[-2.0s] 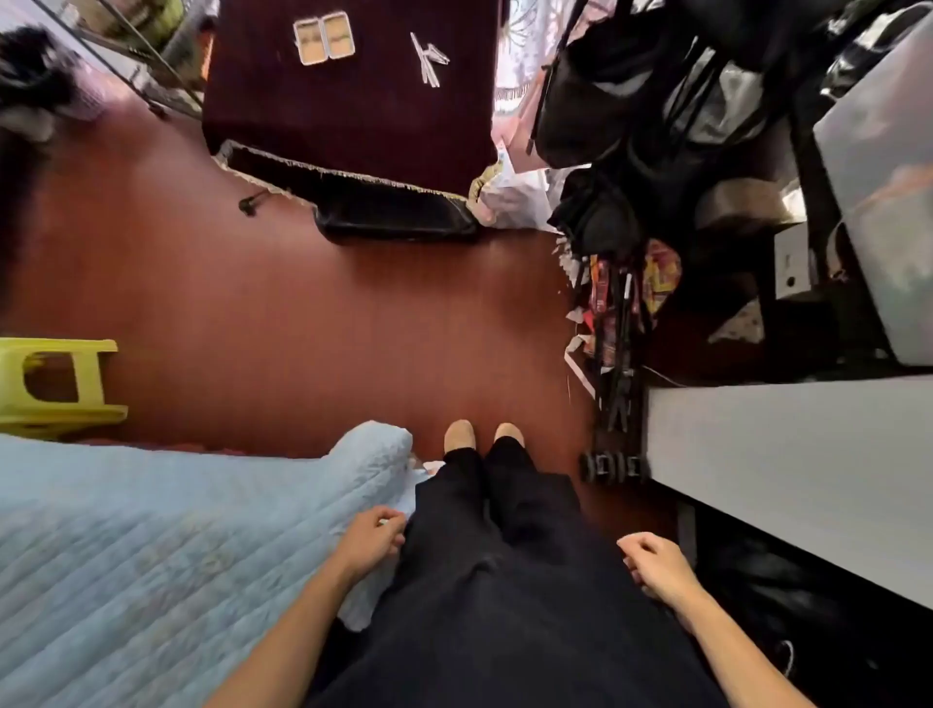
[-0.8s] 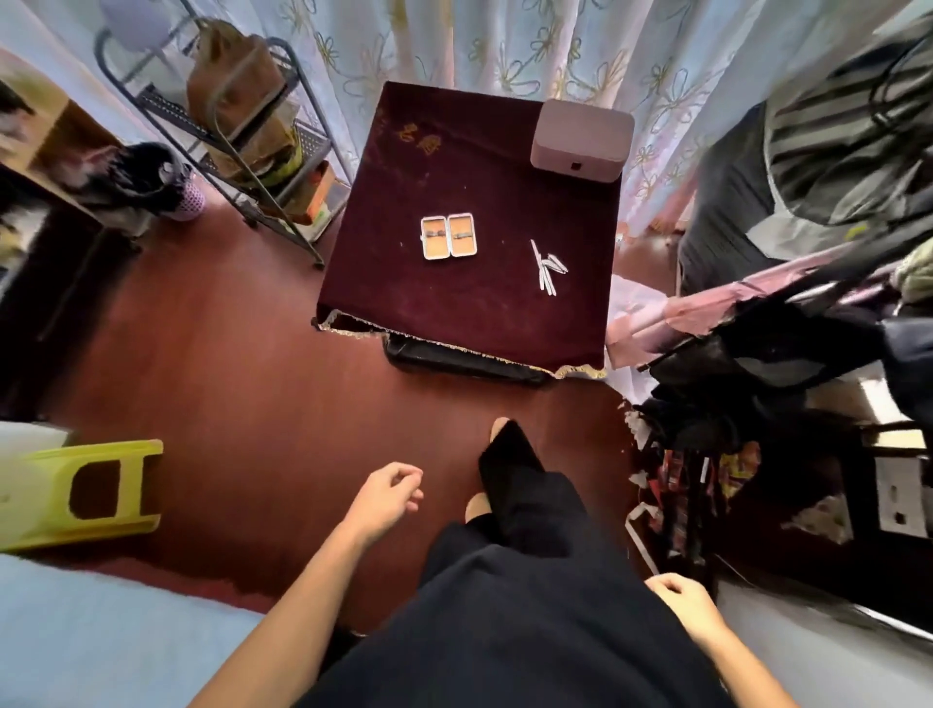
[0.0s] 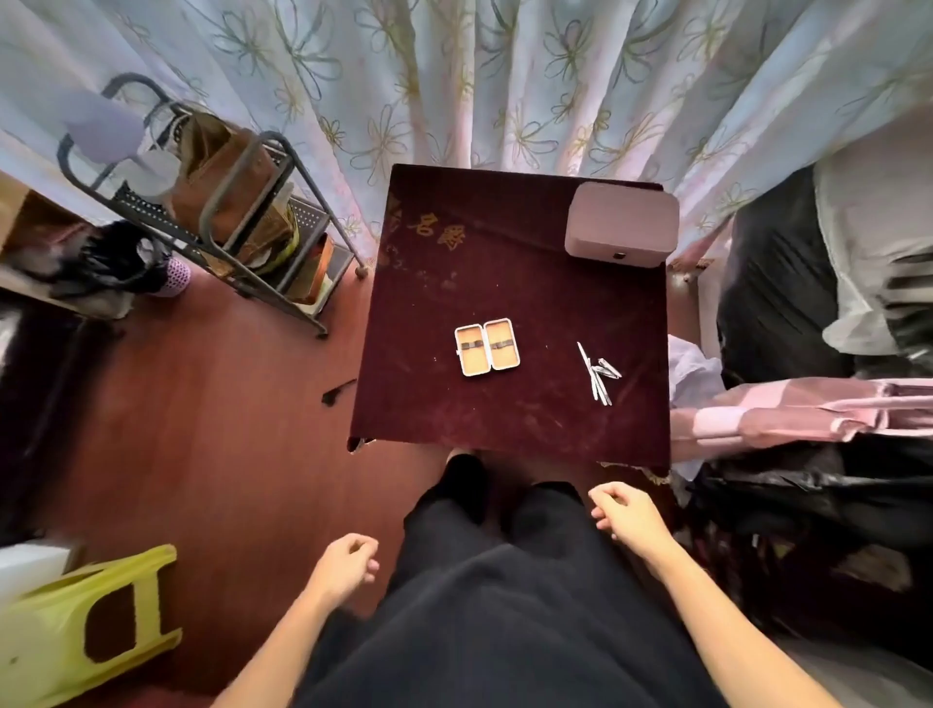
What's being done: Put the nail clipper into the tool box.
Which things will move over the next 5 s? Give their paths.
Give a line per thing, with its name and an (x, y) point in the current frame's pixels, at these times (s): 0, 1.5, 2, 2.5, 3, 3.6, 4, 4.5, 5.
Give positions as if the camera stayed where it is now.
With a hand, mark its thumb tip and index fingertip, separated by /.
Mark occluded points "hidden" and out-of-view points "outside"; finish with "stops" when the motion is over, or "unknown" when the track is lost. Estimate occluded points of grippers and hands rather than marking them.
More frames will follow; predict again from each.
thin metal ear pick: hidden hidden (595, 384) (591, 382) (571, 368) (557, 357) stops
flat metal tweezers: hidden hidden (591, 379) (587, 378) (569, 362) (555, 349) stops
silver nail clipper: (604, 372) (604, 372) (604, 372) (604, 372) (601, 372) (599, 372) (597, 372) (581, 361) (579, 357)
silver slanted nail clipper: (611, 366) (611, 366) (611, 366) (611, 366) (611, 366) (611, 366) (598, 366) (586, 354) (590, 355)
left hand: (368, 554)/(376, 561) (491, 376)/(450, 338) (496, 370)/(468, 323) (499, 369)/(468, 328) (500, 367)/(468, 327) (502, 369)/(473, 330) (505, 377)/(478, 334) (506, 373)/(481, 334) (500, 369)/(484, 336)
right hand: (595, 500)/(589, 508) (585, 363)/(594, 353) (592, 395)/(602, 386) (595, 394)/(597, 387) (574, 377)/(577, 367) (562, 362)/(570, 355) (594, 376)/(600, 361) (574, 364)/(580, 353) (566, 375)/(566, 365)

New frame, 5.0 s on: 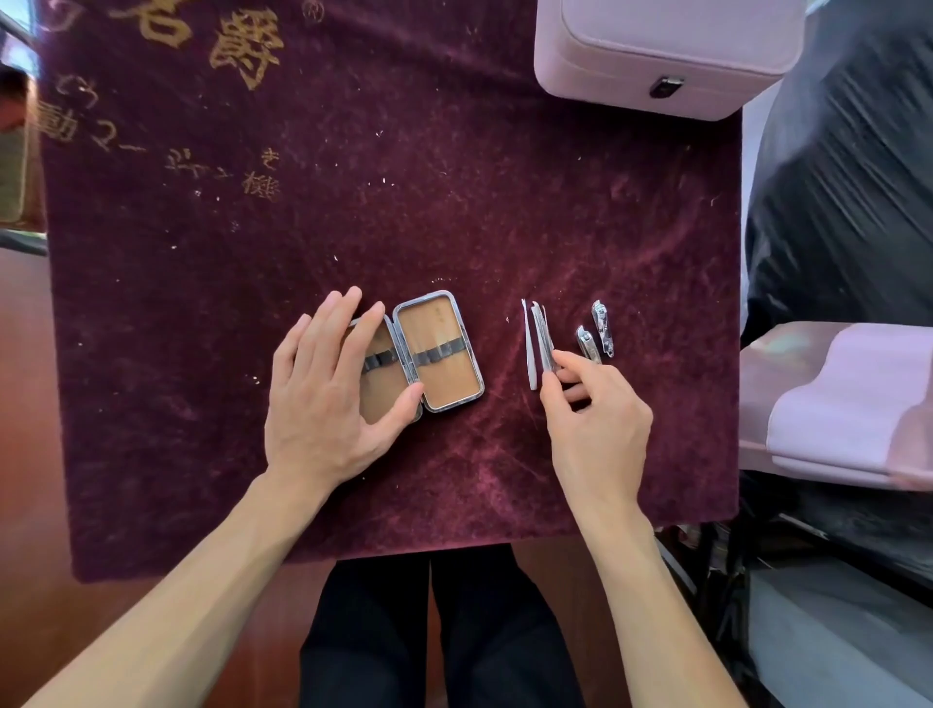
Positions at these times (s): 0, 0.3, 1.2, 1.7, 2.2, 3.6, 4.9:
slim pointed metal manicure tool: hidden hidden (559, 352) (482, 386) (472, 387) (456, 343) (455, 341)
left hand: (410, 380)/(365, 306) (407, 378)/(366, 307) (400, 375)/(365, 305) (417, 386)/(388, 309) (419, 389)/(381, 306) stops
right hand: (554, 377)/(553, 354) (561, 372)/(559, 353) (561, 371)/(556, 364) (491, 407)/(485, 415) (481, 399)/(481, 408) (468, 368)/(480, 376) (463, 369)/(470, 348)

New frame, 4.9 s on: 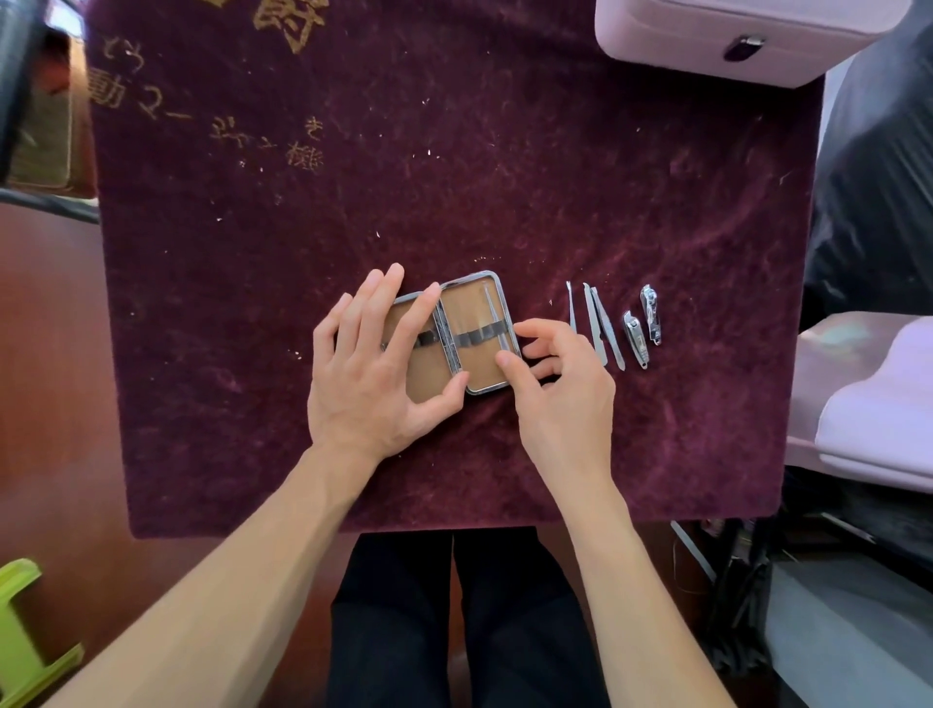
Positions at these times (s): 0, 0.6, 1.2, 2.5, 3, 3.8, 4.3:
thin metal ear pick: (571, 314) (571, 314) (572, 325) (557, 329) (502, 394) (501, 374) (492, 348)
right hand: (505, 352)/(513, 330) (576, 351)/(583, 336) (578, 356)/(582, 335) (557, 355)/(556, 364) (505, 409)/(504, 414) (508, 387)/(526, 392) (500, 359)/(527, 373)

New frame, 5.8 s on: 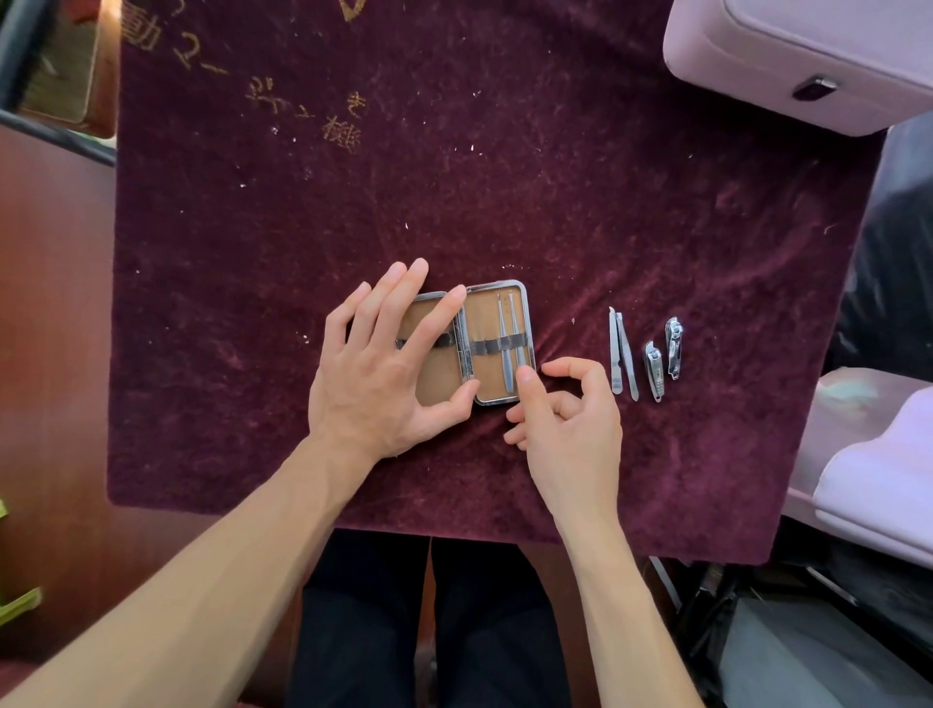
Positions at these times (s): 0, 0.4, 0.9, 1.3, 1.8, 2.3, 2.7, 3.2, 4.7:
flat metal tweezers: (614, 352) (614, 352) (614, 352) (617, 351) (574, 367) (503, 400) (501, 396) (496, 365) (491, 340)
right hand: (527, 365)/(542, 370) (571, 367)/(580, 374) (619, 389)/(629, 387) (622, 389)/(629, 373) (581, 405)/(579, 402) (511, 437)/(515, 429) (515, 431)/(514, 425) (505, 398)/(526, 400) (504, 373)/(524, 395)

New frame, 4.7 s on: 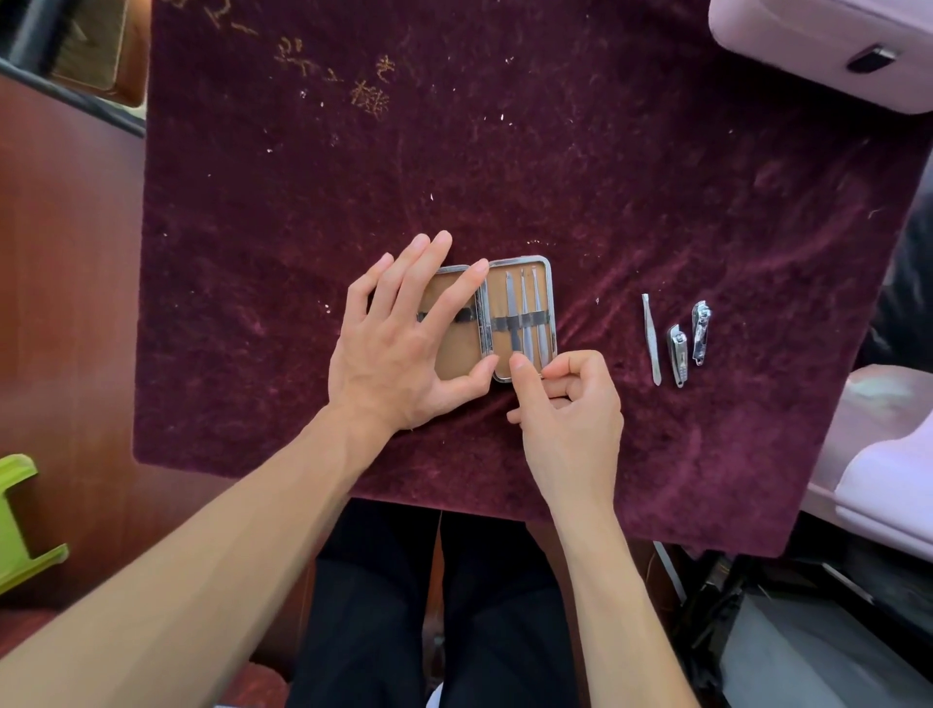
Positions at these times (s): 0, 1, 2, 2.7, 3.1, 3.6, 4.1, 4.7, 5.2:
metal cuticle pusher: (652, 339) (652, 337) (509, 369) (504, 347) (501, 326) (500, 315) (500, 315) (510, 315) (510, 315)
left hand: (490, 351)/(469, 259) (489, 351)/(468, 260) (488, 352)/(469, 259) (487, 351)/(470, 260) (488, 351)/(469, 261) (485, 344)/(469, 259) (483, 345)/(469, 259) (499, 367)/(475, 259) (495, 391)/(480, 240)
right hand: (525, 350)/(544, 374) (660, 383)/(667, 359) (524, 409)/(517, 407) (513, 378)/(544, 374) (506, 357)/(564, 346) (505, 349)/(561, 332) (506, 350)/(556, 327) (543, 334)/(558, 333) (575, 340)/(564, 345)

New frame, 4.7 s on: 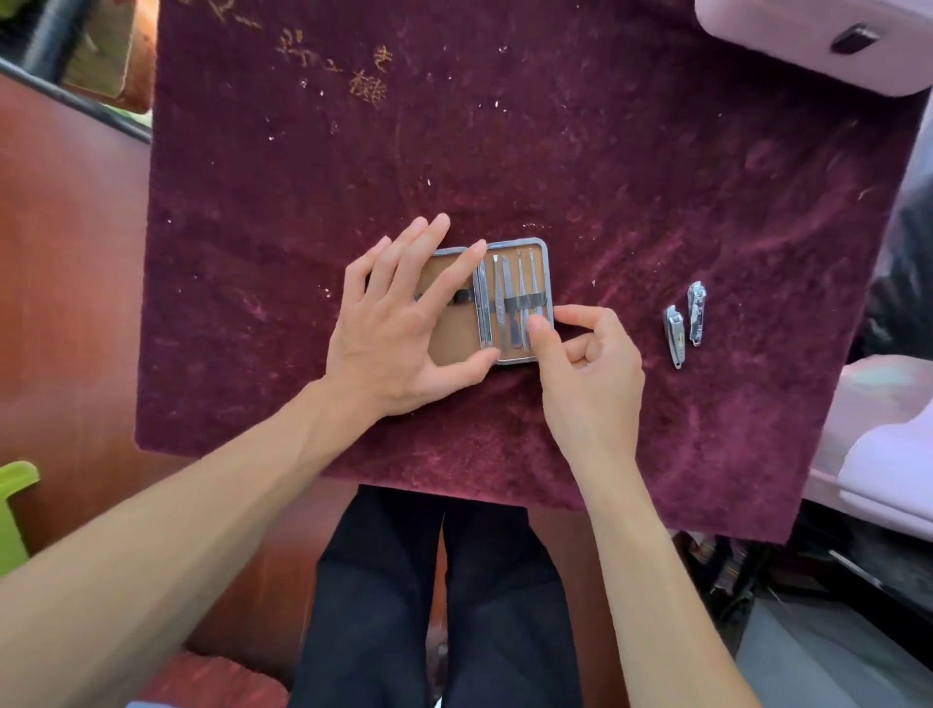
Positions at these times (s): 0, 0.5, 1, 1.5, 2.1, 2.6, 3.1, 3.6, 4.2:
silver nail clipper: (674, 336) (674, 336) (674, 336) (674, 331) (643, 318) (494, 282) (430, 276) (443, 261) (441, 223)
left hand: (496, 347)/(472, 241) (493, 370)/(476, 222) (486, 300)/(468, 208) (484, 294)/(468, 213) (495, 304)/(498, 256) (468, 298)/(497, 319) (434, 296)/(452, 294) (441, 297)/(457, 293) (420, 311)/(400, 259)
right hand: (539, 312)/(554, 312) (570, 319)/(560, 323) (712, 341)/(709, 327) (671, 343)/(683, 327) (642, 322)/(643, 333) (497, 297)/(506, 289) (437, 253)/(425, 241) (446, 182)/(442, 195) (460, 168)/(450, 172)

